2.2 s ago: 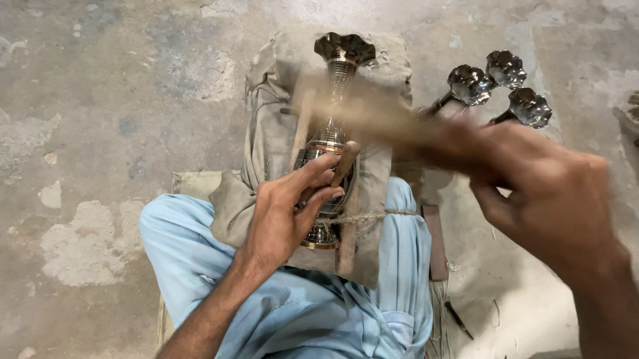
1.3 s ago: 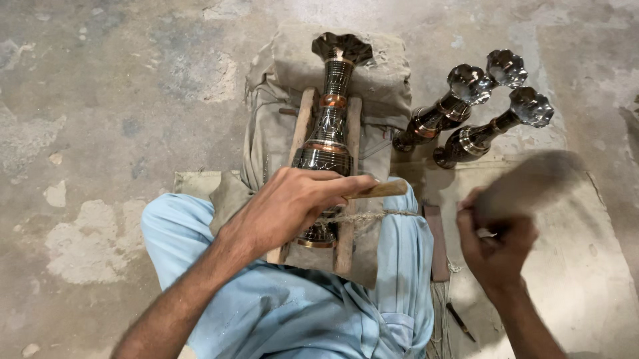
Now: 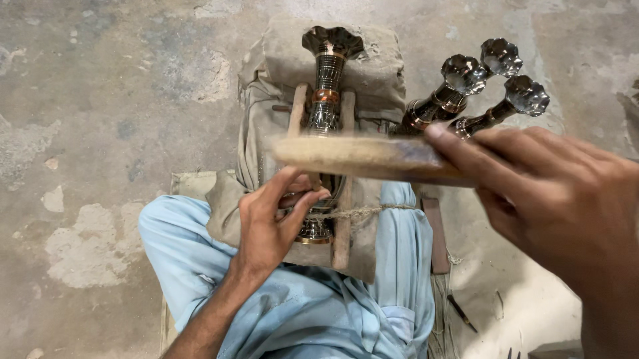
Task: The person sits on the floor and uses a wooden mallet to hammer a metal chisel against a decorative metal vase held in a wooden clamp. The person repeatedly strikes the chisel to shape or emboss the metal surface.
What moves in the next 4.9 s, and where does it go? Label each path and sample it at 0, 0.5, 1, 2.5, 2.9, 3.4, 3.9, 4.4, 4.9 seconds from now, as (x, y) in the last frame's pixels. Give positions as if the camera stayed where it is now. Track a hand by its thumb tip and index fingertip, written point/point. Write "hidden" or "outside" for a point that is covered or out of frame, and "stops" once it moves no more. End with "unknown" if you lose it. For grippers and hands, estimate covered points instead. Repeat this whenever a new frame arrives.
long wooden mallet: (449, 165) (455, 152) (450, 157) (439, 180) (457, 180) (467, 193) (460, 184) (461, 168) (472, 165)
slim metal chisel: (316, 183) (312, 178) (321, 178) (339, 180) (317, 191) (311, 198) (319, 184) (327, 187) (344, 179)
left hand: (315, 191)/(306, 166) (314, 192)/(302, 159) (317, 194)/(310, 163) (326, 198)/(338, 163) (316, 201)/(312, 180) (316, 204)/(309, 182) (319, 194)/(312, 170) (323, 199)/(317, 173) (325, 196)/(338, 164)
right hand: (466, 174)/(439, 136) (467, 164)/(453, 124) (465, 166)/(449, 128) (455, 203)/(464, 170) (478, 182)/(472, 158) (480, 188)/(467, 163) (458, 185)/(439, 158) (478, 176)/(481, 145) (471, 186)/(473, 154)

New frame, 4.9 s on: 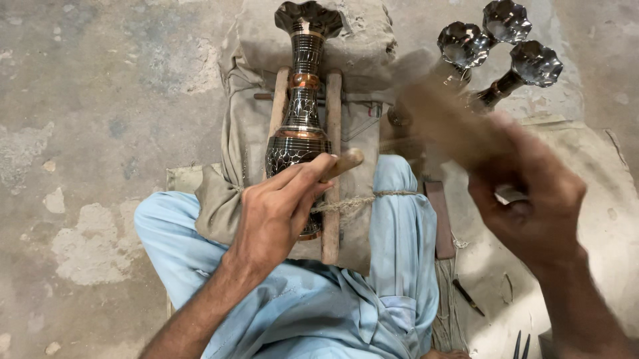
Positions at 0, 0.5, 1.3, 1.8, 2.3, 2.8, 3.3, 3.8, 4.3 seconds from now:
long wooden mallet: (474, 145) (455, 166) (430, 190) (400, 150) (384, 131) (422, 140) (456, 161) (431, 161) (472, 152)
slim metal chisel: (336, 168) (369, 165) (391, 179) (261, 152) (298, 175) (291, 154) (326, 135) (358, 141) (359, 145)
left hand: (318, 186)/(329, 153) (318, 191)/(360, 151) (342, 181)/(387, 171) (263, 187)/(259, 139) (295, 205)/(300, 159) (297, 182)/(287, 140) (329, 164)/(321, 111) (337, 169)/(355, 130) (334, 172)/(356, 133)
right hand: (475, 167)/(475, 133) (449, 196)/(469, 161) (414, 225)/(440, 189) (371, 184)/(377, 155) (359, 168)/(368, 137) (387, 171)/(401, 146) (408, 209)/(418, 197) (428, 199)/(447, 156) (474, 181)/(493, 136)

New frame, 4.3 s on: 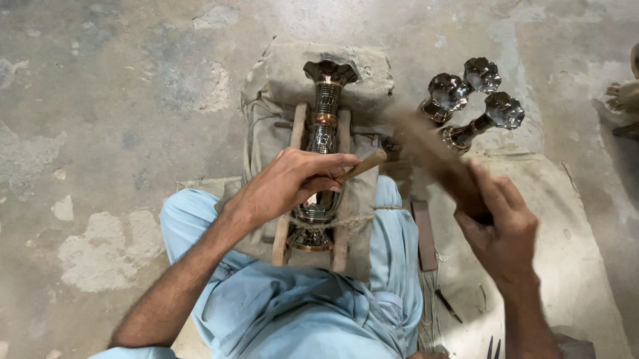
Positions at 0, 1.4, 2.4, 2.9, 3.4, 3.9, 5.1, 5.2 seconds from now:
long wooden mallet: (454, 177) (417, 135) (413, 229) (451, 218) (424, 214) (441, 190) (376, 113) (385, 111)
slim metal chisel: (359, 168) (316, 162) (367, 165) (372, 185) (371, 189) (367, 168) (315, 148) (312, 149)
left hand: (336, 190)/(357, 157) (322, 182)/(310, 152) (339, 185)/(363, 157) (341, 192)/(374, 178) (340, 196)/(372, 181) (342, 185)/(369, 160) (326, 173)/(311, 143) (325, 175)/(310, 148)
right hand: (455, 202)/(472, 166) (457, 163)/(441, 118) (414, 252)/(421, 213) (426, 244)/(440, 225) (417, 243)/(432, 230) (443, 225)/(459, 199) (417, 139)/(375, 84) (411, 134)/(371, 80)

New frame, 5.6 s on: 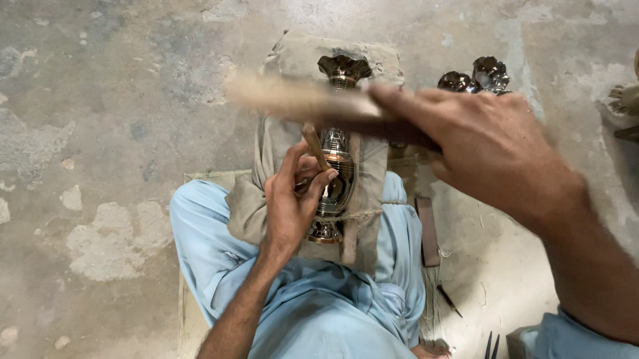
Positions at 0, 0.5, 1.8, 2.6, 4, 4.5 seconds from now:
long wooden mallet: (389, 117) (394, 117) (427, 114) (431, 119) (438, 192) (406, 199)
slim metal chisel: (316, 150) (310, 150) (320, 146) (348, 150) (379, 170) (363, 162)
left hand: (332, 172)/(314, 143) (329, 167)/(306, 149) (330, 170)/(316, 139) (337, 175)/(341, 140) (338, 184)/(371, 162) (345, 184)/(360, 148)
right hand: (426, 131)/(377, 85) (428, 150)/(405, 97) (442, 128)/(409, 85) (457, 159)/(457, 111) (440, 218)/(449, 186) (411, 232)/(415, 188)

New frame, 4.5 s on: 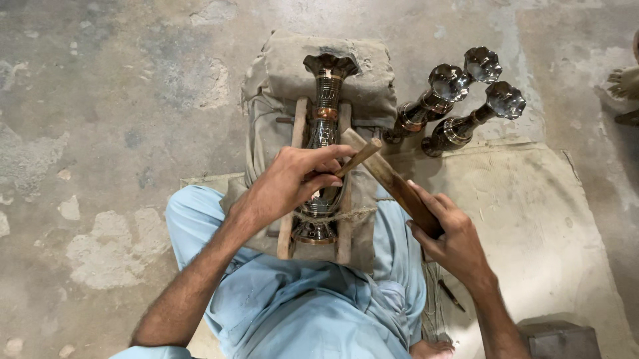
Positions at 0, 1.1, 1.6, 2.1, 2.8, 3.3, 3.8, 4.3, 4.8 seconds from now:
long wooden mallet: (404, 194) (437, 166) (414, 118) (458, 130) (452, 139) (453, 131) (443, 152) (435, 183) (438, 219)
slim metal chisel: (357, 160) (364, 166) (326, 158) (305, 165) (309, 162) (318, 163) (341, 161) (371, 177) (376, 195)
left hand: (340, 183)/(354, 145) (339, 187)/(361, 154) (326, 179)/(320, 147) (320, 183)/(299, 153) (323, 181)/(304, 150) (324, 183)/(311, 155) (334, 183)/(337, 149) (340, 194)/(371, 169) (339, 198)/(375, 184)
right hand: (411, 228)/(412, 183) (456, 191)/(465, 150) (453, 150)/(431, 104) (429, 131)/(382, 89) (454, 148)/(427, 115) (444, 128)/(409, 88) (464, 165)/(449, 119) (445, 215)/(462, 184) (429, 238)/(447, 229)

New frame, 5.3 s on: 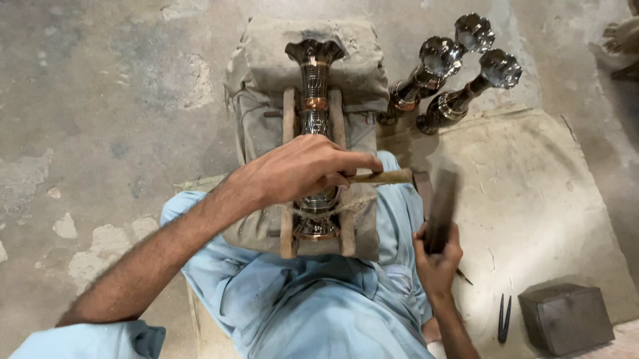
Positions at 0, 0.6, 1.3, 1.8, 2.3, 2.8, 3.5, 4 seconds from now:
long wooden mallet: (440, 211) (449, 206) (419, 238) (441, 221) (463, 174) (440, 116) (397, 80) (414, 89)
slim metal chisel: (379, 177) (371, 186) (367, 203) (370, 183) (361, 158) (347, 147) (304, 145) (302, 149)
left hand: (341, 178)/(379, 168) (333, 180)/(370, 173) (342, 184)/(374, 186) (336, 182)/(368, 171) (336, 175)/(363, 146) (329, 172)/(338, 133) (321, 170)/(299, 140) (321, 173)/(298, 142)
right hand: (417, 232)/(430, 222) (408, 240)/(428, 228) (405, 243)/(424, 240) (421, 237)/(440, 228) (446, 208)/(472, 184) (475, 151)/(465, 107) (425, 108)/(382, 56) (449, 119)/(399, 71)

